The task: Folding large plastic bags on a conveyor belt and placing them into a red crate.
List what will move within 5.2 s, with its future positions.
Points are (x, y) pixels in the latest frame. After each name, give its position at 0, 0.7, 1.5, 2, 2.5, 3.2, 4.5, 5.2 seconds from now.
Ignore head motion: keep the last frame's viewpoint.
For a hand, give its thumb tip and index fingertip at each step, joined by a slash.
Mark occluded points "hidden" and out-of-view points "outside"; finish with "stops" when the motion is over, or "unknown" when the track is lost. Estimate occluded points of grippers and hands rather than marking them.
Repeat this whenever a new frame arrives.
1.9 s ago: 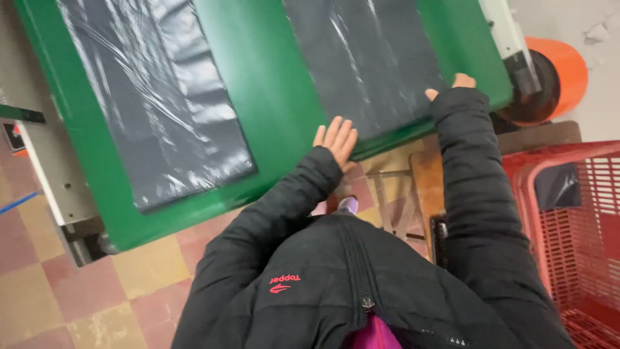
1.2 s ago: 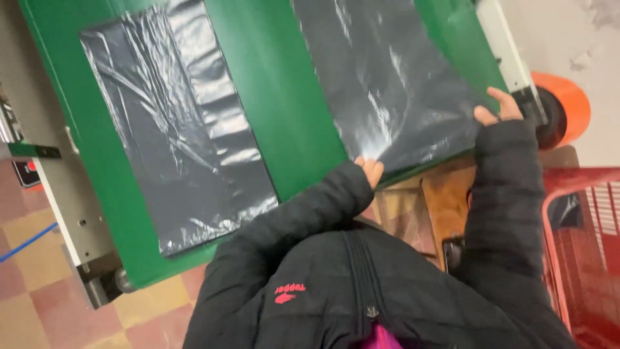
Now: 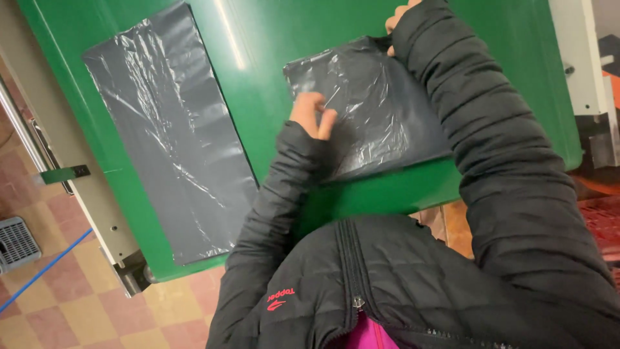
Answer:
dark gray plastic bag: (370, 111) (368, 145) (396, 134) (393, 145) (384, 144) stops
dark gray plastic bag: (170, 136) (170, 136) (170, 136) (170, 136) (207, 161) (246, 157) (243, 154) (253, 168)
left hand: (330, 112)/(318, 97) (319, 174)/(306, 149) (366, 136)/(366, 132) (332, 180)/(314, 164) (256, 234)/(250, 225) (177, 204)/(175, 202) (162, 173)/(187, 150) (249, 222)/(255, 212)
right hand: (393, 59)/(397, 32) (416, 161)/(411, 155) (415, 154)/(407, 149) (410, 171)/(422, 163) (267, 245)/(243, 222) (306, 153)/(294, 132) (261, 168)/(252, 172) (261, 216)/(243, 210)

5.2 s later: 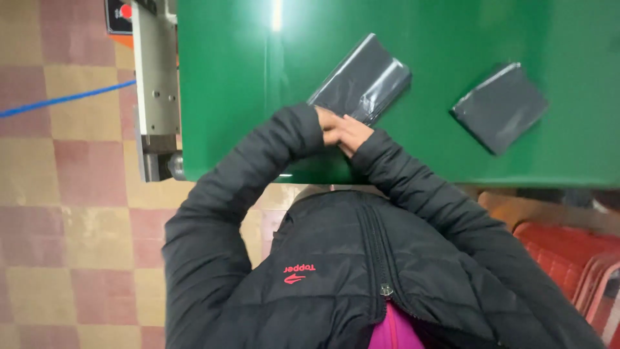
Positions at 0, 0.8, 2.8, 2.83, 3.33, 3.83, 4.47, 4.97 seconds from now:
dark gray plastic bag: (500, 109) (500, 109) (566, 280) (564, 275) (615, 278) stops
dark gray plastic bag: (360, 85) (379, 84) (572, 281) (568, 276) (582, 265) hidden hidden hidden
left hand: (340, 138)/(344, 131) (358, 69)/(345, 60) (518, 231)/(529, 219) (508, 229)/(517, 216) (476, 217)/(482, 203) (478, 222)/(483, 210) (449, 183)/(472, 157) (460, 174)/(468, 154)
right hand: (339, 142)/(329, 126) (377, 105)/(382, 100) (559, 290)/(565, 305) (553, 285)/(558, 296) (533, 274)/(532, 279) (533, 233)/(528, 225) (564, 157)/(598, 160) (582, 135)/(596, 133)

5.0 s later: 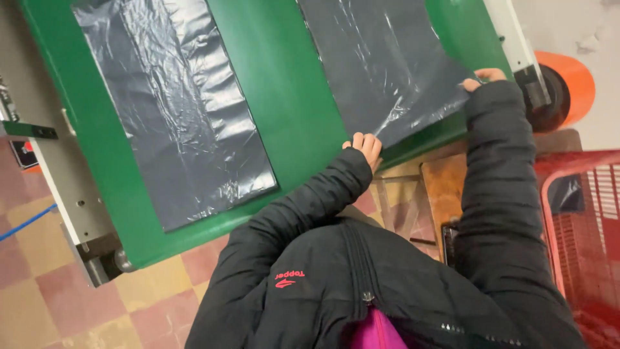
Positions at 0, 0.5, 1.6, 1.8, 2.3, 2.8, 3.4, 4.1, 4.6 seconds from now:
dark gray plastic bag: (387, 58) (382, 73) (362, 62) (370, 67) (383, 69) (375, 71) (380, 85) (392, 84) (392, 84)
dark gray plastic bag: (174, 102) (174, 102) (174, 102) (174, 102) (174, 102) (174, 102) (174, 102) (213, 136) (220, 123)
left hand: (377, 164)/(372, 146) (339, 91)/(335, 89) (304, 49)/(329, 52) (277, 70)/(316, 66) (360, 82)/(348, 55) (336, 124)/(335, 103) (359, 82)/(352, 90) (280, 199)/(248, 170) (234, 224)/(230, 212)
right hand: (463, 89)/(474, 82) (459, 77)/(443, 65) unknown

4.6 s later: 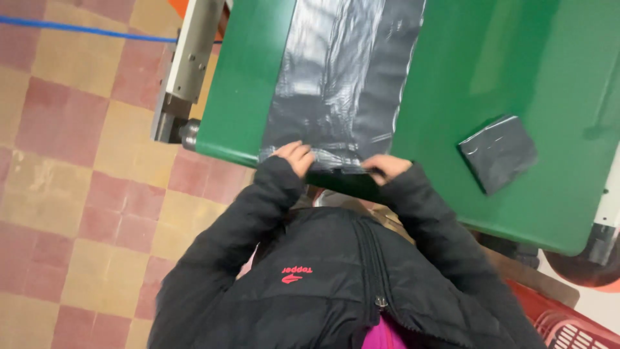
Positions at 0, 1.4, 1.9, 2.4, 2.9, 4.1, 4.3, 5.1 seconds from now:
dark gray plastic bag: (498, 153) (498, 153) (498, 153) (498, 153) (498, 153) (500, 156) (529, 171) (493, 298)
dark gray plastic bag: (344, 73) (369, 89) (357, 109) (380, 118) (378, 119) (478, 141) (497, 148) (492, 296)
left hand: (308, 168)/(313, 156) (338, 30)/(361, 47) (306, 85)/(304, 67) (351, 150)/(355, 148) (383, 101)/(367, 94) (495, 133)/(496, 114) (523, 153)/(546, 144) (479, 250)/(491, 240)
right hand: (372, 173)/(367, 164) (422, 43)/(428, 40) (404, 138)/(402, 134) (355, 166)/(352, 151) (401, 135)/(399, 133) (520, 159)/(559, 153) (549, 172)/(614, 159) (485, 306)/(490, 311)

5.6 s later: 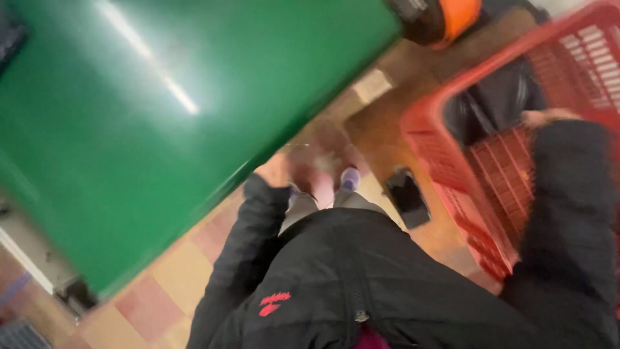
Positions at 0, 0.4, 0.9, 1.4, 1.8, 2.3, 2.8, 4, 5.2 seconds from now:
dark gray plastic bag: hidden (187, 32) (229, 51) (209, 49) (216, 73) (237, 57) (206, 55) (250, 73) (254, 61)
dark gray plastic bag: (10, 34) (10, 34) (10, 34) (10, 34) (10, 34) (10, 34) (10, 34) (10, 34) (44, 235)
left hand: (282, 161)/(282, 167) (259, 187)/(245, 177) (265, 169)/(244, 138) (250, 161)/(246, 153) (174, 119)/(175, 111) (161, 56)/(156, 59) (176, 76)/(192, 68) (236, 90)/(249, 96) (155, 231)/(143, 223)
right hand: (547, 117)/(562, 109) (312, 88)/(321, 65) (341, 60)/(373, 32) (327, 40)/(338, 11) (309, 19)/(304, 21) outside unknown

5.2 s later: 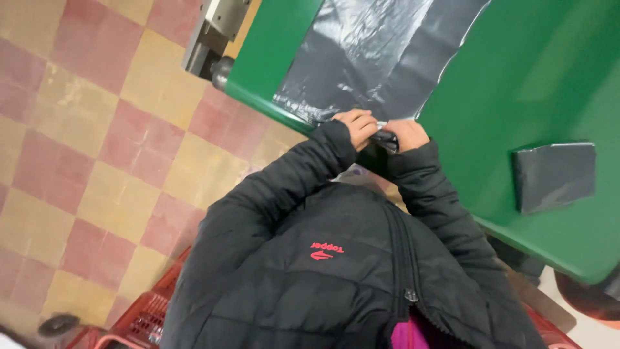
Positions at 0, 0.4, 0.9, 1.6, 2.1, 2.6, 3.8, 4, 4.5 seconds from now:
dark gray plastic bag: (554, 176) (554, 176) (554, 176) (554, 176) (554, 176) (554, 176) (513, 252) (520, 237) (535, 178)
dark gray plastic bag: (378, 53) (424, 83) (408, 59) (403, 79) (405, 84) (416, 99) (516, 247) (521, 230) (524, 155)
left hand: (366, 139)/(374, 126) (352, 128)/(352, 122) outside (344, 11)/(384, 32) (360, 101)/(370, 84) (404, 82)/(402, 88) (545, 240)/(539, 227) (549, 225)/(545, 212) (577, 195)/(602, 192)
right hand: (385, 142)/(392, 120) (450, 172)/(454, 165) (503, 20)/(519, 16) (482, 81)/(485, 71) (443, 118)/(445, 105) (427, 132)/(427, 120) (557, 287)/(574, 303) (556, 263)/(579, 278) (595, 229)/outside

